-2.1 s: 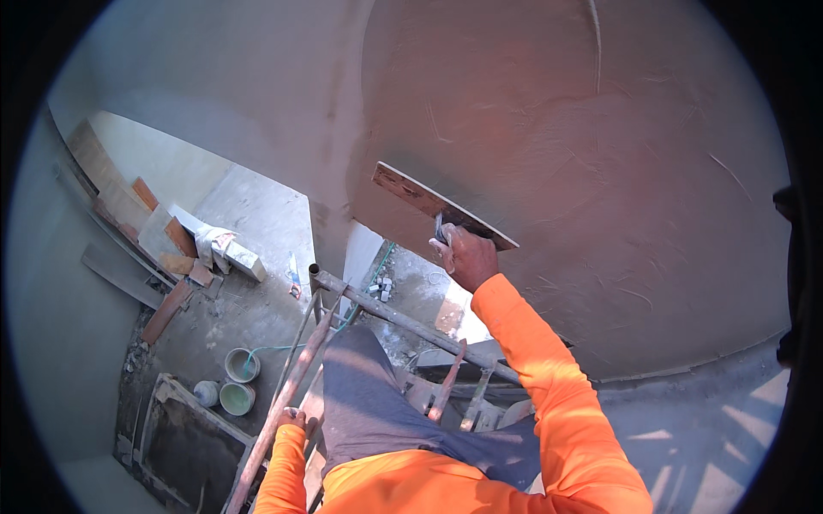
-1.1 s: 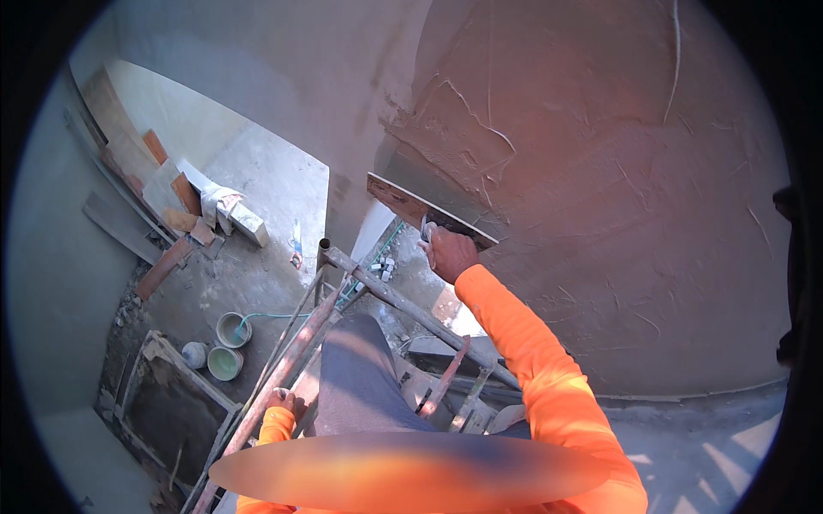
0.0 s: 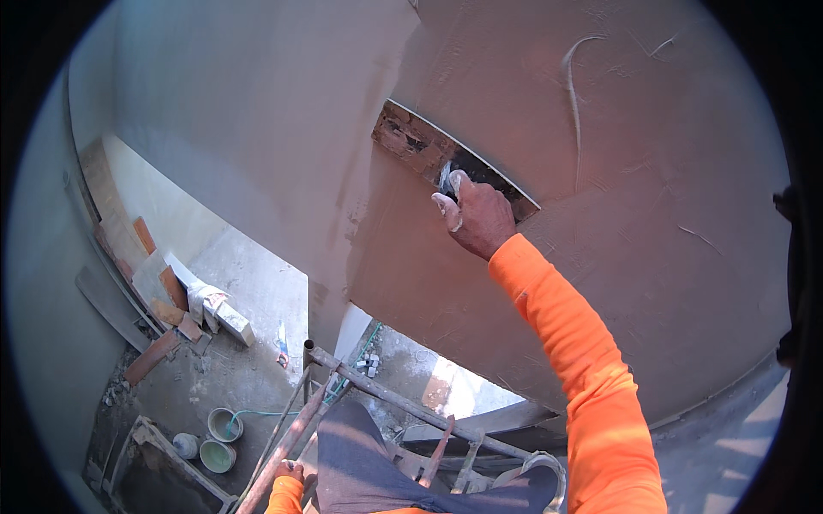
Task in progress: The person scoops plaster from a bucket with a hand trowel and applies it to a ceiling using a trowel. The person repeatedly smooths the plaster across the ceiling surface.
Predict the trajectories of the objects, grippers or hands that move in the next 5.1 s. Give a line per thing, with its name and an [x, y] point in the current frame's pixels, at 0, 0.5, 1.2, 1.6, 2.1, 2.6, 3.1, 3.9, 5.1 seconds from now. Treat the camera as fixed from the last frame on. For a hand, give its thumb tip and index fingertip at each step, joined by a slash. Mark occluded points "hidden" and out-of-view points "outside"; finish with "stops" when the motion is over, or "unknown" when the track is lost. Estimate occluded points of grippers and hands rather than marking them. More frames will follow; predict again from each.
large rectangular plastering trowel: [455, 162] [535, 18] [582, 136] [535, 248] [449, 423] [429, 447] [500, 478] [515, 505] [524, 499]
small hand trowel: hidden hidden hidden hidden hidden [549, 473] [526, 499] [521, 509] outside
left hand: [299, 466]/[295, 469] [295, 450]/[297, 451] [294, 463]/[292, 468] [291, 446]/[290, 448] [448, 434]/[449, 437] [424, 438]/[430, 437] [509, 470]/[510, 476] [521, 493]/[522, 499] [533, 498]/[529, 498]
right hand: [442, 198]/[460, 195] [517, 14]/[526, 23] [582, 186]/[593, 189] [523, 292]/[538, 290] [452, 458]/[454, 447] [551, 471]/[555, 467] [536, 511]/[535, 509] outside outside

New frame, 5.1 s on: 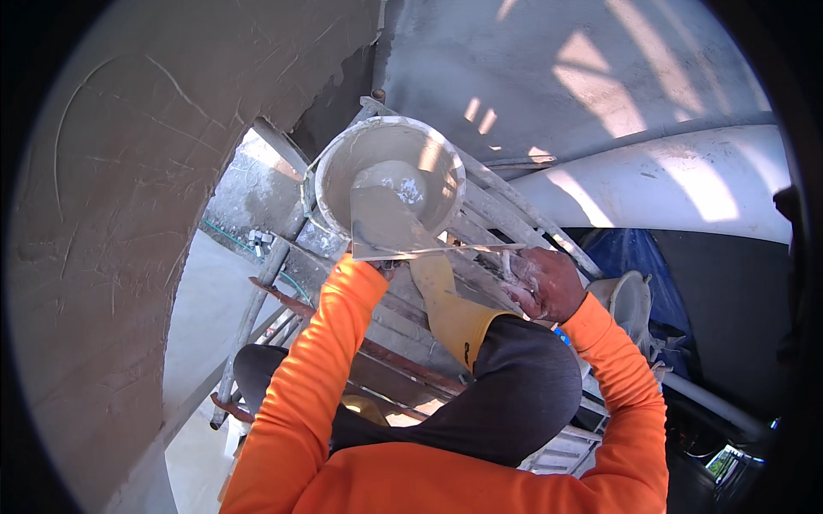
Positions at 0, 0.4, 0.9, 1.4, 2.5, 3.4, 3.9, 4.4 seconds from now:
large rectangular plastering trowel: [392, 227] [381, 255] [391, 255] [375, 244] [319, 215] [379, 218] [418, 229] [408, 215]
small hand trowel: [482, 251] [405, 205] [406, 222] [420, 214] [415, 149] [440, 198] [493, 188] [460, 232]
plaster bucket: [390, 181] [390, 181] [390, 181] [390, 181] [390, 181] [448, 202] [454, 216] [460, 215]
left hand: [397, 212]/[398, 211] [414, 243]/[412, 204] [417, 239]/[415, 209] [400, 236]/[395, 190] [342, 195]/[315, 165] [407, 199]/[408, 158] [442, 224]/[441, 181] [417, 200]/[431, 187]
right hand: [511, 290]/[510, 268] [451, 248]/[449, 233] [453, 264]/[449, 242] [467, 259]/[465, 239] [438, 177]/[438, 176] [474, 229]/[470, 214] [483, 218]/[488, 204] [467, 248]/[468, 242]

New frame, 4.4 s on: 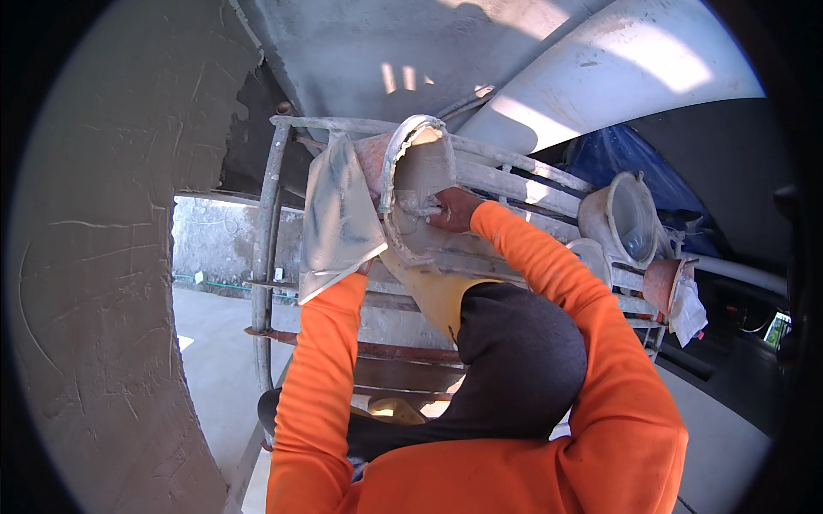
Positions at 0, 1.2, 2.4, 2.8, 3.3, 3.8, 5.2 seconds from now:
large rectangular plastering trowel: [339, 221] [325, 193] [183, 415] hidden hidden hidden hidden
small hand trowel: [415, 206] [397, 216] [441, 159] [400, 209] outside outside hidden
plaster bucket: [409, 189] [322, 178] stops
left hand: [340, 203]/[352, 181] [342, 185]/[330, 172] [206, 436]/[185, 412] unknown
right hand: [428, 220]/[429, 211] [430, 242]/[398, 201] [441, 155]/[428, 139] [447, 114]/[422, 96] outside outside unknown

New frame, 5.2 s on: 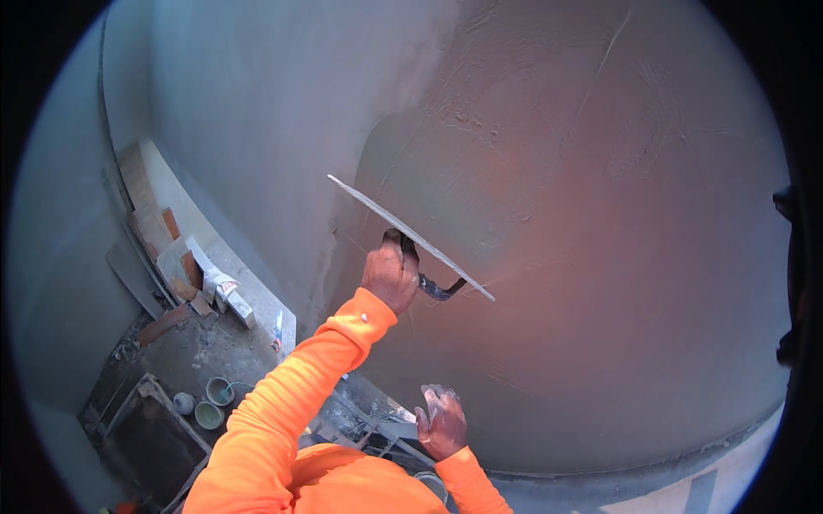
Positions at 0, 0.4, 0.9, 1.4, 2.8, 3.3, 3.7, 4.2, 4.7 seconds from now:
large rectangular plastering trowel: [411, 238] [385, 279] [417, 226] [399, 313] [496, 109] [585, 81] [382, 299] [385, 267] [410, 281]
left hand: [407, 248]/[402, 242] [382, 290]/[378, 283] [422, 237]/[410, 249] [369, 345]/[366, 339] [259, 418]/[256, 416] [249, 429]/[245, 430] [247, 421]/[243, 421] [230, 435]/[228, 436] [251, 427]/[249, 427]
right hand: [420, 413]/[425, 391] [394, 338]/[394, 306] [423, 274]/[425, 262] [386, 339]/[400, 339] [474, 131]/[497, 149] [555, 121]/[563, 147] [365, 317]/[379, 319] [367, 286]/[380, 286] [390, 303]/[405, 298]

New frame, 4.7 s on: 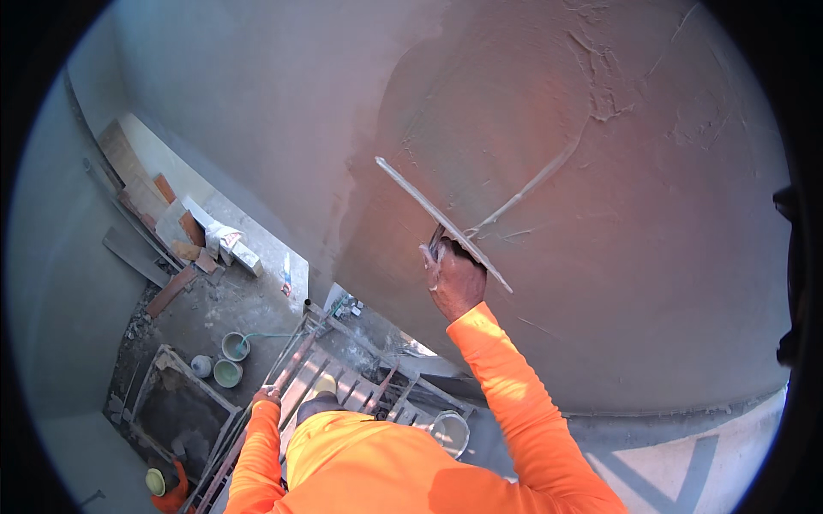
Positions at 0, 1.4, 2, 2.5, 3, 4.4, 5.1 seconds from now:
large rectangular plastering trowel: [445, 225] [472, 144] [457, 258] [549, 186] [688, 75] [620, 143] hidden
left hand: [277, 389]/[274, 389] [262, 392]/[260, 392] [272, 381]/[270, 381] [280, 380]/[279, 380] [283, 373]/[277, 377] [268, 371]/[264, 373] [273, 379]/[270, 383]
right hand: [424, 251]/[440, 243] [438, 175]/[454, 184] [445, 283]/[456, 281] [527, 222]/[541, 231] [692, 88]/[684, 100] [619, 177]/[639, 180] unknown

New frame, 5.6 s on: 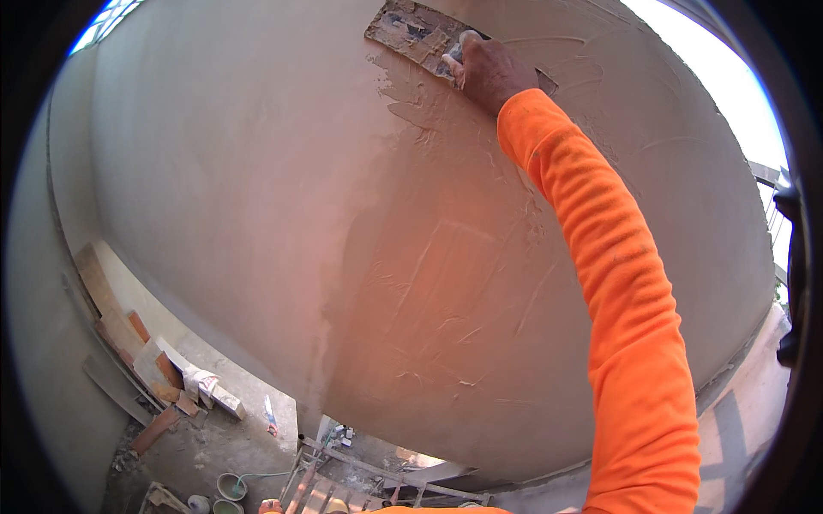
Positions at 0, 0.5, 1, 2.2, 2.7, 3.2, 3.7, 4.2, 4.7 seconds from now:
large rectangular plastering trowel: [457, 49] [441, 160] [548, 54] [578, 331] [548, 255] [518, 270] [613, 158] [650, 151] [677, 132]
left hand: [274, 500]/[273, 501] outside [277, 511]/[277, 512] [416, 59]/[376, 21] [357, 439]/[345, 438] [278, 477]/[274, 480] [285, 472]/[278, 470] [287, 461]/[283, 460] [304, 436]/[302, 434]
right hand: [453, 64]/[475, 59] [444, 179]/[452, 170] [532, 70]/[553, 72] [576, 354]/[587, 362] [549, 295]/[565, 295] [515, 303]/[528, 292] [607, 181]/[622, 189] [650, 159]/[663, 172] [680, 125]/[691, 142]

